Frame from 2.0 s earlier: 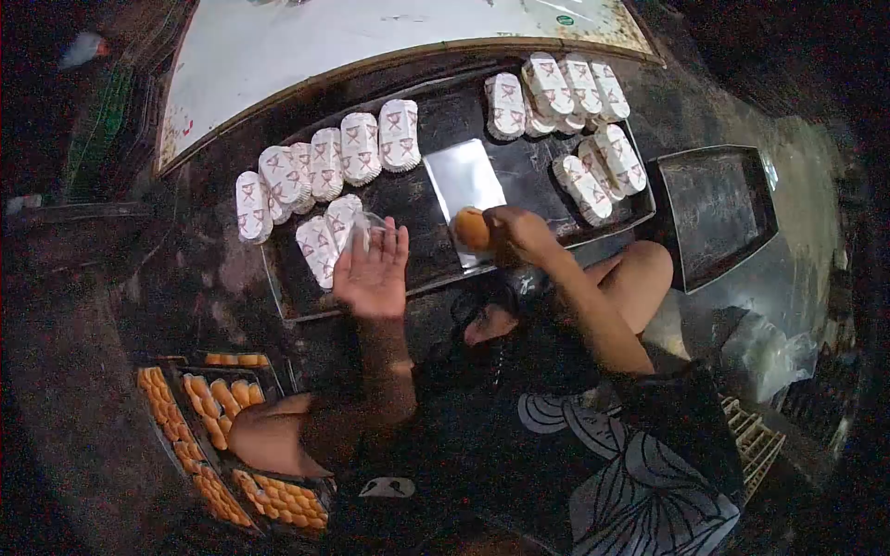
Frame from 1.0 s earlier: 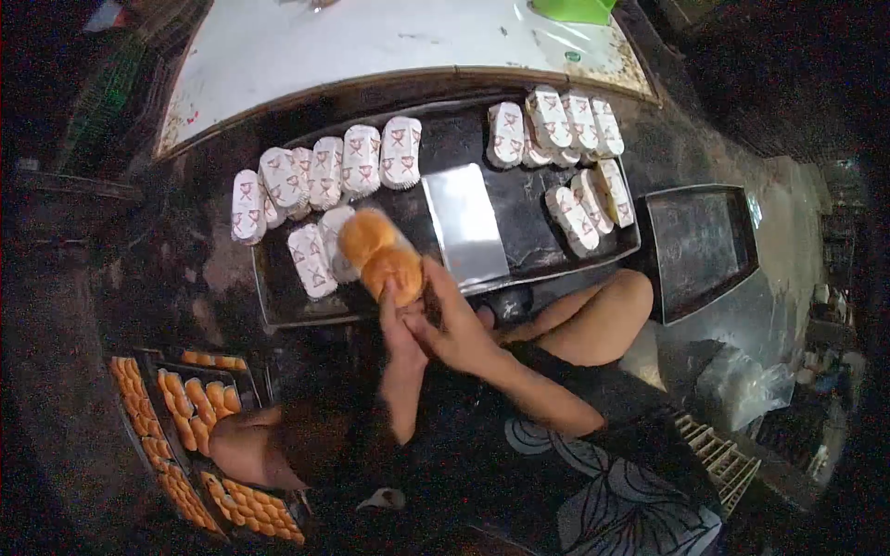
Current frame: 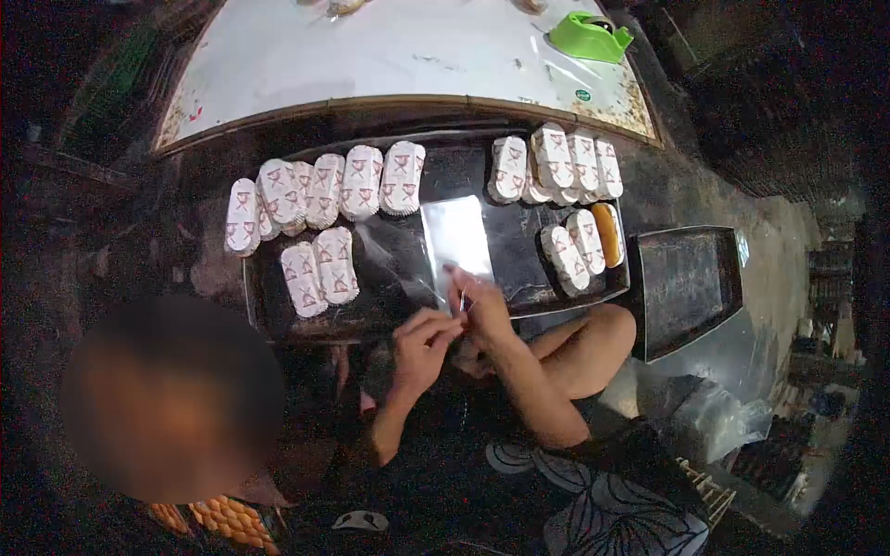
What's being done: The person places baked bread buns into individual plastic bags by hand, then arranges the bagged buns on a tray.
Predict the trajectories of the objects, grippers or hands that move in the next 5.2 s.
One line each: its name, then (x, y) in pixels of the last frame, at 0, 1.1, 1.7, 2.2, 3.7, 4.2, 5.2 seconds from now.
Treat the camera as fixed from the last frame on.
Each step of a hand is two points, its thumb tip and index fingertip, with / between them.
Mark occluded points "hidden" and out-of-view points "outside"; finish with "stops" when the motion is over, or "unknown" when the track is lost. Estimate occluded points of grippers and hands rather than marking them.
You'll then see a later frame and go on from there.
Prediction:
double bun in paper liner: (403, 177) (409, 344) (395, 269) hidden hidden hidden hidden
double bun in paper liner: (303, 279) (303, 279) (303, 279) (303, 279) (358, 361) (399, 407) (452, 29)
clear plastic bag: (434, 292) (365, 297) (399, 279) hidden hidden hidden hidden
clear plastic bag: hidden hidden hidden hidden (290, 300) (325, 295) (452, 36)
left hand: (447, 324)/(444, 312) (358, 303)/(331, 271) (434, 323)/(422, 298) (422, 328)/(423, 327) (265, 335)/(277, 296) (334, 363)/(292, 297) (446, 327)/(444, 323)
right hand: (454, 289)/(442, 280) (392, 322)/(423, 276) (427, 276)/(435, 246) (439, 358)/(454, 361) (368, 348)/(360, 301) (377, 366)/(377, 347) (430, 257)/(449, 219)

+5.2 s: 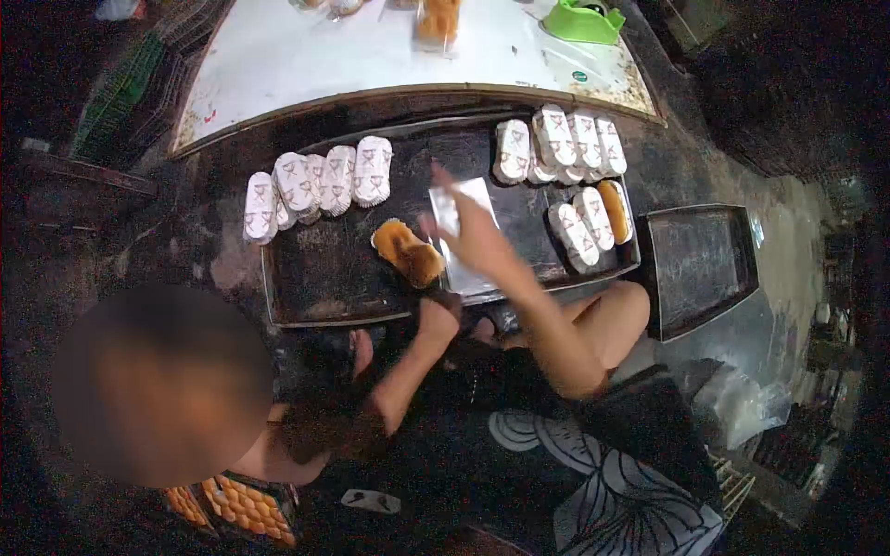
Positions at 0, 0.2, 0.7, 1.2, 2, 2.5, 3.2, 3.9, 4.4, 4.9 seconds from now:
double bun in paper liner: (407, 253) (407, 253) (407, 253) (393, 243) (385, 271) hidden hidden hidden hidden hidden
double bun in paper liner: (371, 171) (371, 171) (371, 171) (371, 171) (371, 171) (371, 171) (371, 171) (371, 171) (418, 295) (400, 339)
clear plastic bag: hidden hidden (379, 265) (294, 295) (389, 276) hidden hidden hidden hidden hidden
clear plastic bag: hidden hidden hidden hidden hidden hidden (397, 270) (302, 283) (292, 282) (324, 291)
left hand: (458, 304)/(455, 301) (443, 306)/(446, 306) (459, 315)/(457, 309) (280, 302)/(290, 283) (438, 317)/(426, 293) (435, 297)/(435, 297) (410, 285)/(400, 281) (294, 284)/(298, 271) (272, 307)/(286, 276) (328, 313)/(312, 271)
right hand: (433, 226)/(449, 191) (451, 336)/(464, 329) (469, 281)/(448, 284) (391, 270)/(394, 235) (432, 282)/(436, 259) (445, 341)/(458, 340) (429, 292)/(427, 276) (361, 210)/(341, 194) (418, 287)/(404, 272) (388, 309)/(412, 273)

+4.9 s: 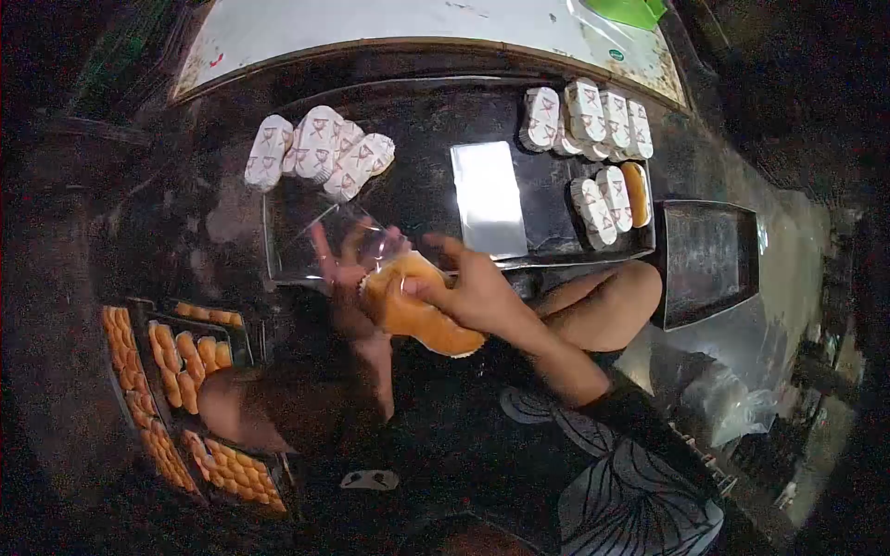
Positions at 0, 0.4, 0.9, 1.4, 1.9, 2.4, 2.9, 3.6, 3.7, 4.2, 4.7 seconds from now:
double bun in paper liner: (420, 306) (420, 287) (397, 233) hidden hidden hidden hidden hidden hidden hidden hidden
double bun in paper liner: (360, 167) (360, 167) (360, 167) (360, 167) (360, 167) (408, 257) (426, 289) (388, 246) (415, 217) hidden hidden
clear plastic bag: (341, 247) (363, 227) (398, 236) hidden hidden hidden hidden hidden hidden hidden hidden
clear plastic bag: hidden hidden hidden (426, 249) (333, 231) (295, 252) (349, 233) (387, 243) (419, 225) hidden hidden
clear plastic bag: hidden hidden hidden hidden hidden hidden hidden hidden hidden (482, 268) (451, 251)
left hand: (346, 274)/(327, 225) (400, 285)/(400, 240) (432, 278)/(436, 259) (439, 281)/(433, 272) (343, 252)/(338, 236) (260, 264)/(281, 231) (354, 251)/(314, 224) (388, 280)/(402, 252) (448, 270)/(447, 256) (478, 273)/(481, 270) (474, 274)/(469, 268)
right hand: (414, 272)/(439, 234) (419, 259)/(451, 227) (440, 244)/(446, 217) (439, 297)/(448, 287) (353, 233)/(341, 225) (408, 244)/(392, 233) (414, 272)/(427, 247) (429, 280)/(454, 233) (457, 241)/(461, 219) (486, 292)/(485, 278) (475, 280)/(467, 273)

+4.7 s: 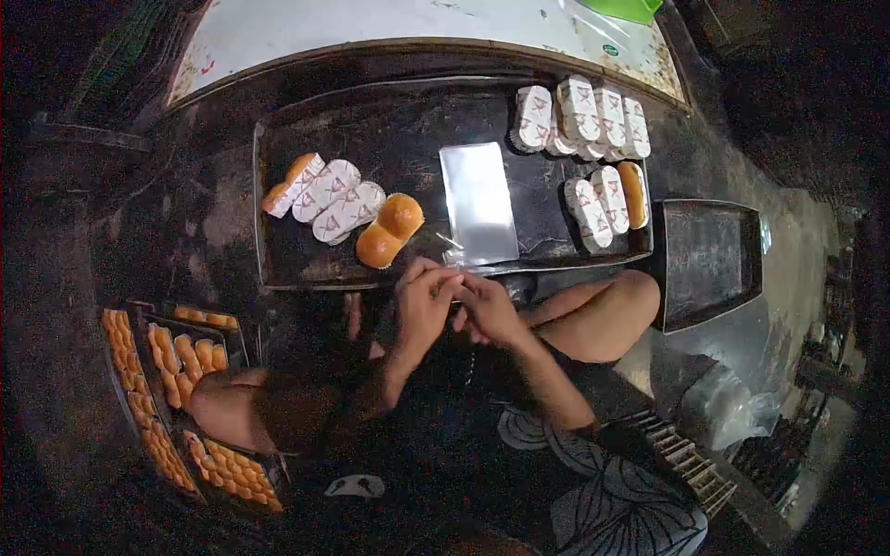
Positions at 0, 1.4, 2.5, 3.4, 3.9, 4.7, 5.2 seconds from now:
double bun in paper liner: (389, 231) (398, 310) (377, 259) hidden hidden hidden hidden
double bun in paper liner: (324, 190) (324, 190) (324, 190) (324, 190) (331, 198) (399, 328) (353, 237)
clear plastic bag: (434, 257) (333, 245) (382, 252) hidden hidden hidden hidden
clear plastic bag: hidden hidden hidden (421, 232) (293, 287) (327, 259) (351, 231)
left hand: (457, 280)/(452, 274) (308, 248)/(323, 215) (406, 275)/(420, 258) (444, 279)/(438, 274) (272, 270)/(280, 244) (309, 294)/(291, 243) (376, 270)/(395, 252)
right hand: (458, 287)/(452, 279) (404, 289)/(406, 285) (424, 283)/(435, 241) (462, 231)/(440, 234) (350, 234)/(336, 214) (373, 313)/(386, 232) (399, 298)/(412, 249)

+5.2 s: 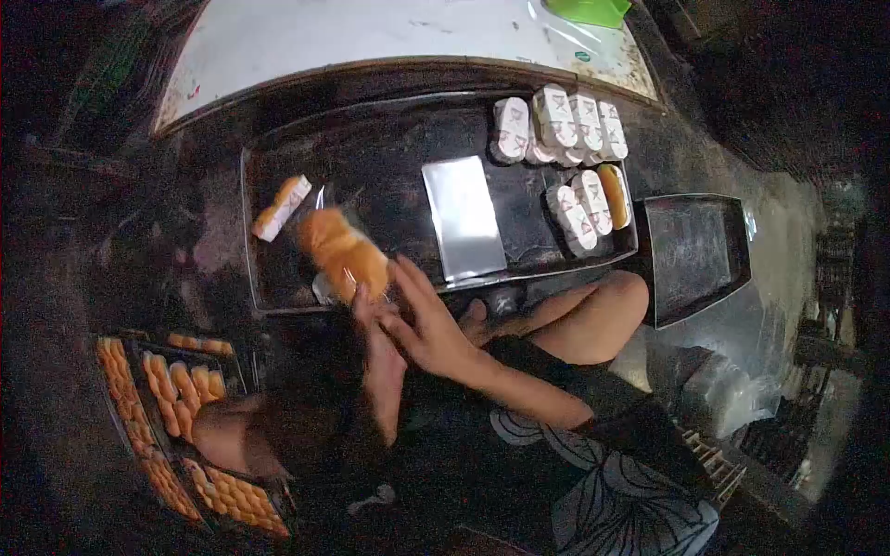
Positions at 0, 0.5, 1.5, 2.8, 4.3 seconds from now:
double bun in paper liner: (343, 256) (398, 150) (484, 23) stops
double bun in paper liner: (327, 288) (327, 288) (324, 282) (459, 59) hidden
double bun in paper liner: (281, 207) (281, 207) (281, 207) (281, 207) (276, 255)
clear plastic bag: (341, 250) (385, 164) (479, 25) stops
clear plastic bag: hidden hidden (278, 315) (447, 72) hidden
left hand: (368, 286)/(385, 267) (429, 287)/(430, 281) (251, 328)/(256, 302) (462, 288)/(465, 271) (230, 304)/(234, 275)
right hand: (391, 311)/(401, 262) (439, 291)/(441, 289) (352, 295)/(345, 265) (438, 99)/(463, 70) (299, 293)/(276, 272)

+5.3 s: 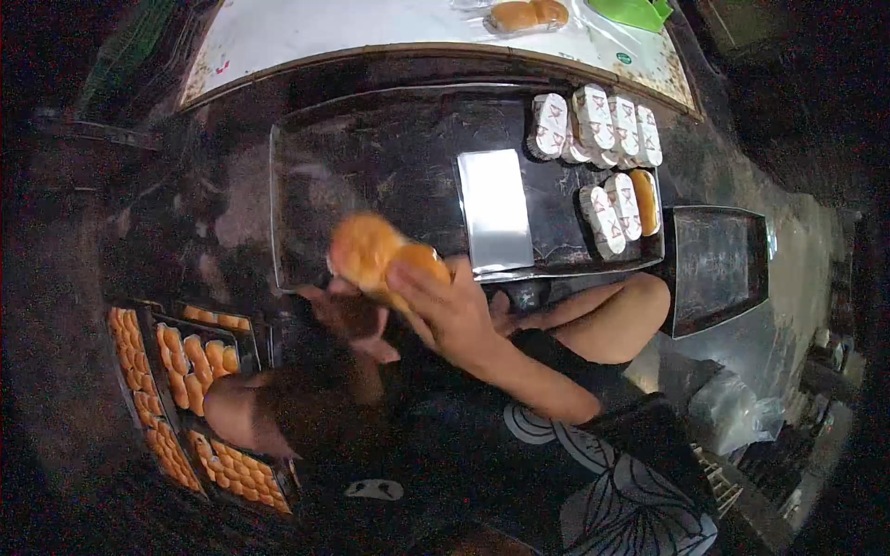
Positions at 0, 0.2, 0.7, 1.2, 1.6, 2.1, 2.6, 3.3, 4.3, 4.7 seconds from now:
double bun in paper liner: (388, 261) (382, 246) (400, 251) (398, 216) (514, 39) outside stops
double bun in paper liner: (623, 206) (623, 206) (623, 206) (623, 206) (623, 206) (623, 206) (623, 206) (484, 299) hidden hidden
clear plastic bag: (341, 271) (364, 242) (370, 244) (389, 212) (503, 37) outside stops
clear plastic bag: hidden hidden hidden hidden hidden (472, 273) (412, 205) (398, 190) hidden hidden
left hand: (329, 291)/(362, 260) (366, 257)/(398, 237) (374, 300)/(388, 260) (420, 283)/(421, 239) (489, 279)/(489, 262) (475, 269)/(475, 264) (433, 230)/(435, 217) (450, 264)/(412, 212) (470, 279)/(471, 269) (479, 287)/(476, 289)
right hand: (406, 308)/(394, 281) (402, 303)/(392, 263) (445, 289)/(451, 250) (441, 275)/(474, 222) (481, 114)/(500, 73) (489, 286)/(494, 278) (567, 234)/(588, 223) (481, 293)/(493, 251) (469, 208)/(483, 171) (485, 297)/(495, 298)

